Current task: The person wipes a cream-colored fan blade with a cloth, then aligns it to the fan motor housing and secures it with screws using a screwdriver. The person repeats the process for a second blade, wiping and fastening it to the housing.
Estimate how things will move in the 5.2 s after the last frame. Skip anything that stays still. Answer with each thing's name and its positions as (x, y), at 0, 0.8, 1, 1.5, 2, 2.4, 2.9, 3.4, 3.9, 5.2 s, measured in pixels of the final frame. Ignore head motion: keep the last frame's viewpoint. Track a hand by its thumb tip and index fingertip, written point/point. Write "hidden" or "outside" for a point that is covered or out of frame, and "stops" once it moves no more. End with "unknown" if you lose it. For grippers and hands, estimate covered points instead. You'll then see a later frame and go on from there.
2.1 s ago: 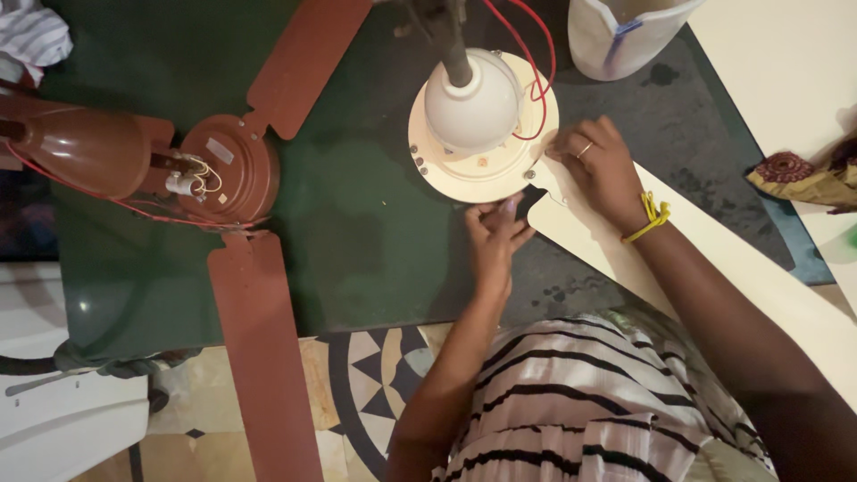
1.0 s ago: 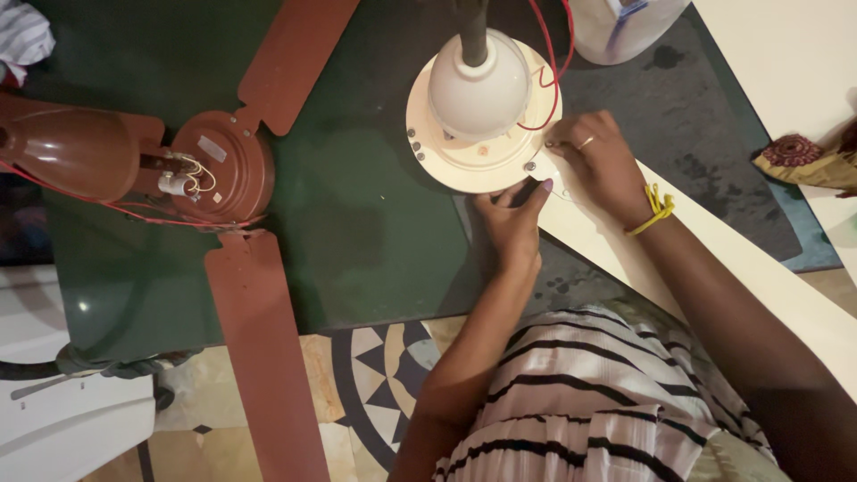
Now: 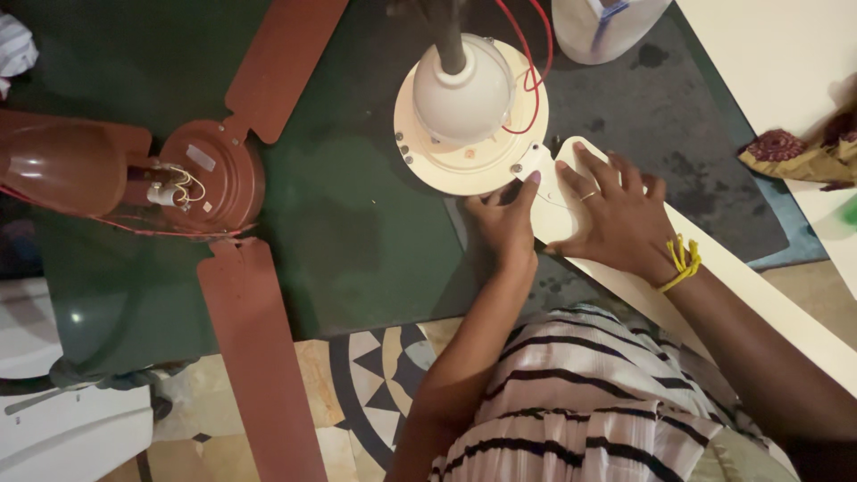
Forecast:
cream fan blade: (696, 261) (653, 268) (643, 268) stops
small metal screw: (556, 142) hidden hidden hidden (557, 130) (553, 142) (559, 149) (535, 142) (551, 146) (523, 149)
right hand: (551, 257)/(564, 167) (564, 138)/(561, 129) (548, 143)/(554, 129) (552, 138)/(553, 125) (565, 136)/(567, 126) (564, 149)/(565, 142) (569, 144)/(568, 141) (548, 136)/(547, 133) (564, 135)/(568, 129) (533, 143)/(532, 141)

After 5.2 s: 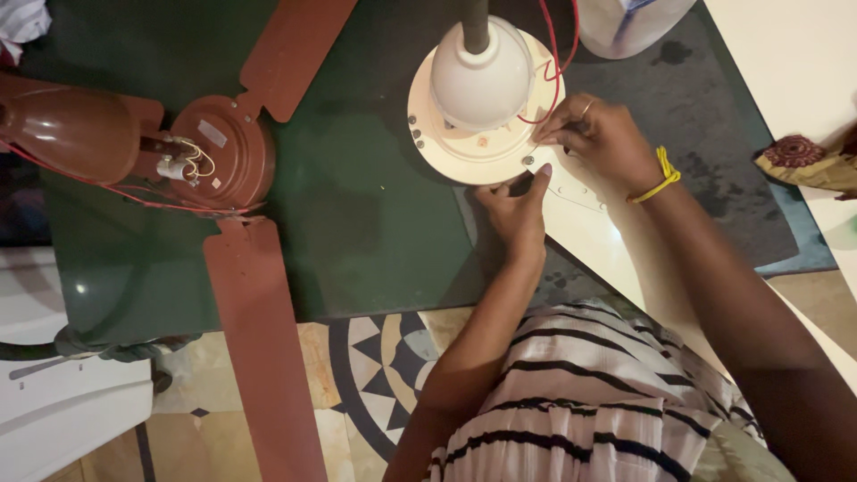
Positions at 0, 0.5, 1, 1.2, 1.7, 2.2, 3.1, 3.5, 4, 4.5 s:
right hand: (551, 134)/(549, 133) (554, 137)/(557, 122) (554, 134)/(556, 121) (556, 139)/(550, 122) (554, 134)/(554, 127) (551, 136)/(548, 133) (553, 137)/(548, 132) (552, 135)/(546, 127) (552, 144)/(541, 136) (561, 158)/(543, 146)

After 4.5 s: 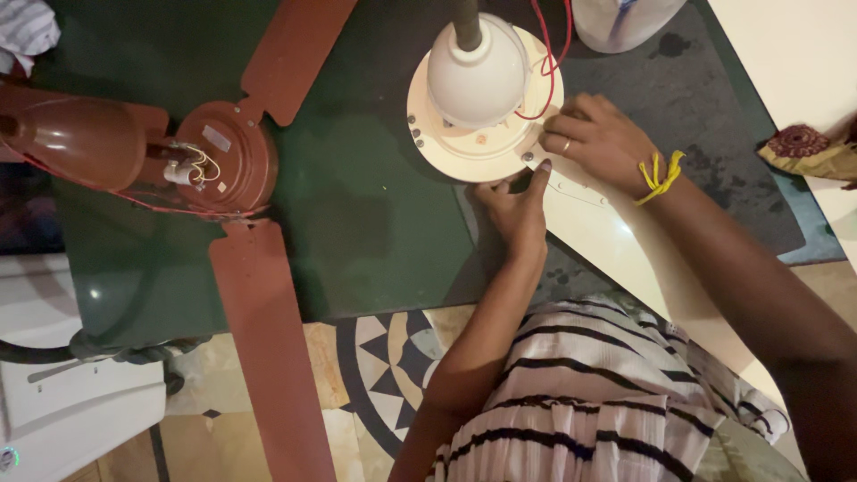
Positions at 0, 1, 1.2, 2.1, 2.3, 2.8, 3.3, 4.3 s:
green-handled screwdriver: hidden hidden hidden outside outside outside outside (701, 205)
cream fan blade: (659, 254) (658, 255) (658, 254) (659, 259) (649, 263) (692, 271) (706, 278) (660, 253)
right hand: (563, 153)/(544, 140) (552, 141)/(546, 130) (547, 145)/(548, 121) (579, 147)/(548, 126) (551, 148)/(547, 133) outside outside outside/(839, 161)

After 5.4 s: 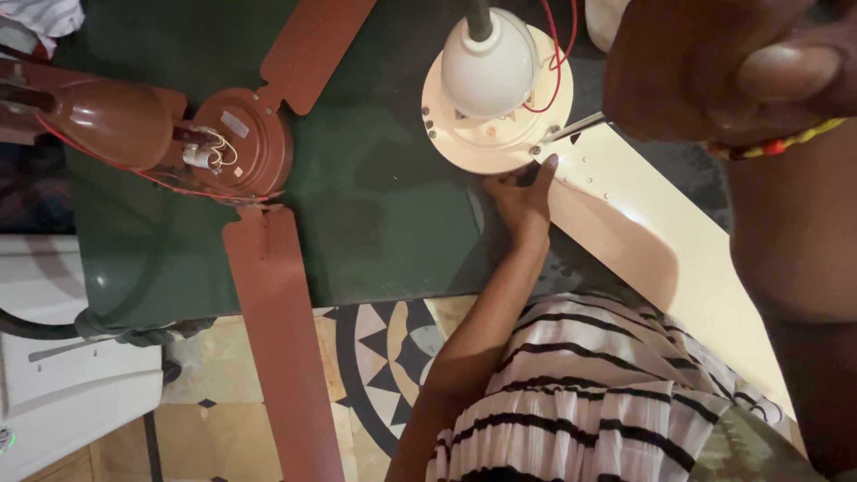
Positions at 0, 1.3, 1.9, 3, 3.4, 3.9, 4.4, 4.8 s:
green-handled screwdriver: (592, 120) (518, 141) (507, 152) (513, 98) (595, 88) (594, 102) (636, 128) hidden
cream fan blade: (663, 241) (676, 244) (678, 246) (692, 253) (694, 253) (682, 245) (676, 264) (684, 263)
left hand: (552, 160)/(510, 160) (561, 157)/(516, 159) (561, 156)/(517, 159) (565, 155)/(521, 156) (563, 153)/(517, 156) (556, 169)/(525, 170) (563, 160)/(552, 147) (570, 142)/(561, 129)
right hand: (787, 91)/(777, 122) (683, 113)/(706, 152) (664, 132)/(694, 156) (579, 133)/(589, 112) (641, 89)/(663, 55) (625, 71)/outside (549, 157)/(558, 57) (574, 69)/outside

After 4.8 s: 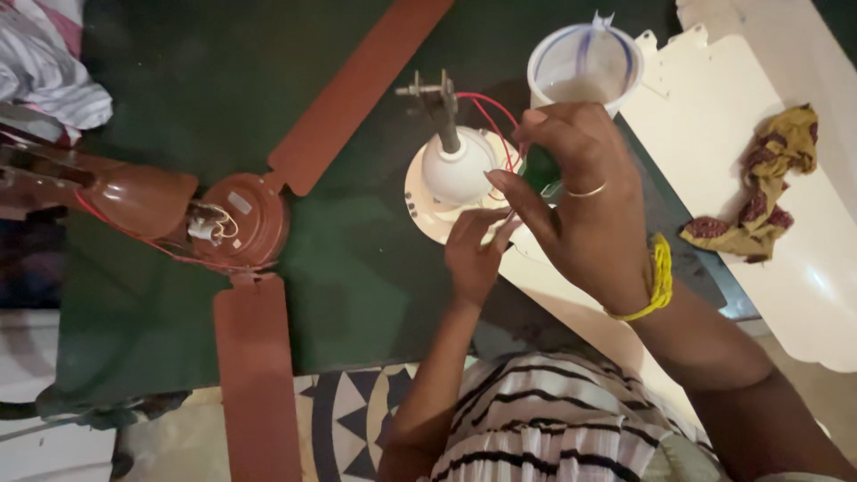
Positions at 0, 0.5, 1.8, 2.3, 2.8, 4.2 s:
green-handled screwdriver: (538, 171) (514, 195) (524, 206) (522, 187) (555, 251) (580, 247)
cream fan blade: (609, 321) (615, 324) (610, 330) (613, 324) (627, 335) (632, 368)
left hand: (512, 225)/(504, 215) (500, 233)/(494, 222) (490, 234)/(488, 223) (493, 238)/(493, 228) (491, 261)/(487, 233) (497, 255)/(499, 243)
right hand: (490, 176)/(523, 113) (505, 237)/(514, 161) (498, 250)/(519, 174) (477, 222)/(499, 186) (506, 299)/(497, 278) (519, 245)/(530, 234)

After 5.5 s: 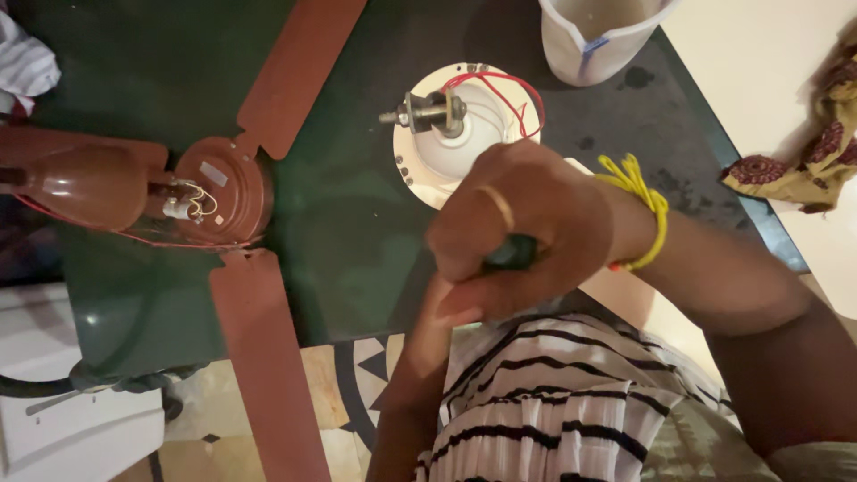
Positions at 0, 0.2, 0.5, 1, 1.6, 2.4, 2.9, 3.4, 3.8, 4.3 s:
green-handled screwdriver: (512, 250) (557, 267) (643, 242) (530, 252) (627, 234) (632, 165) (628, 160) (564, 188) (568, 191) (615, 156)
cream fan blade: (643, 297) (650, 321) (662, 332) (653, 292) (637, 313) (633, 269) stops
left hand: (497, 204)/(512, 190) (496, 203)/(510, 186) (509, 197)/(522, 185) (500, 201)/(504, 184) (507, 198)/(512, 181) (522, 170)/(510, 157) (520, 167)/(512, 157) (503, 177)/(497, 165) (505, 187)/(496, 166) (516, 172)/(507, 165)
right hand: (461, 315)/(491, 285) (487, 291)/(506, 264) (556, 207)/(577, 241) (482, 319)/(509, 290) (553, 243)/(574, 235) (610, 199)/(622, 192) (562, 188)/(590, 187) (512, 236)/(513, 221) (527, 267)/(539, 242) (547, 189)/(565, 157)

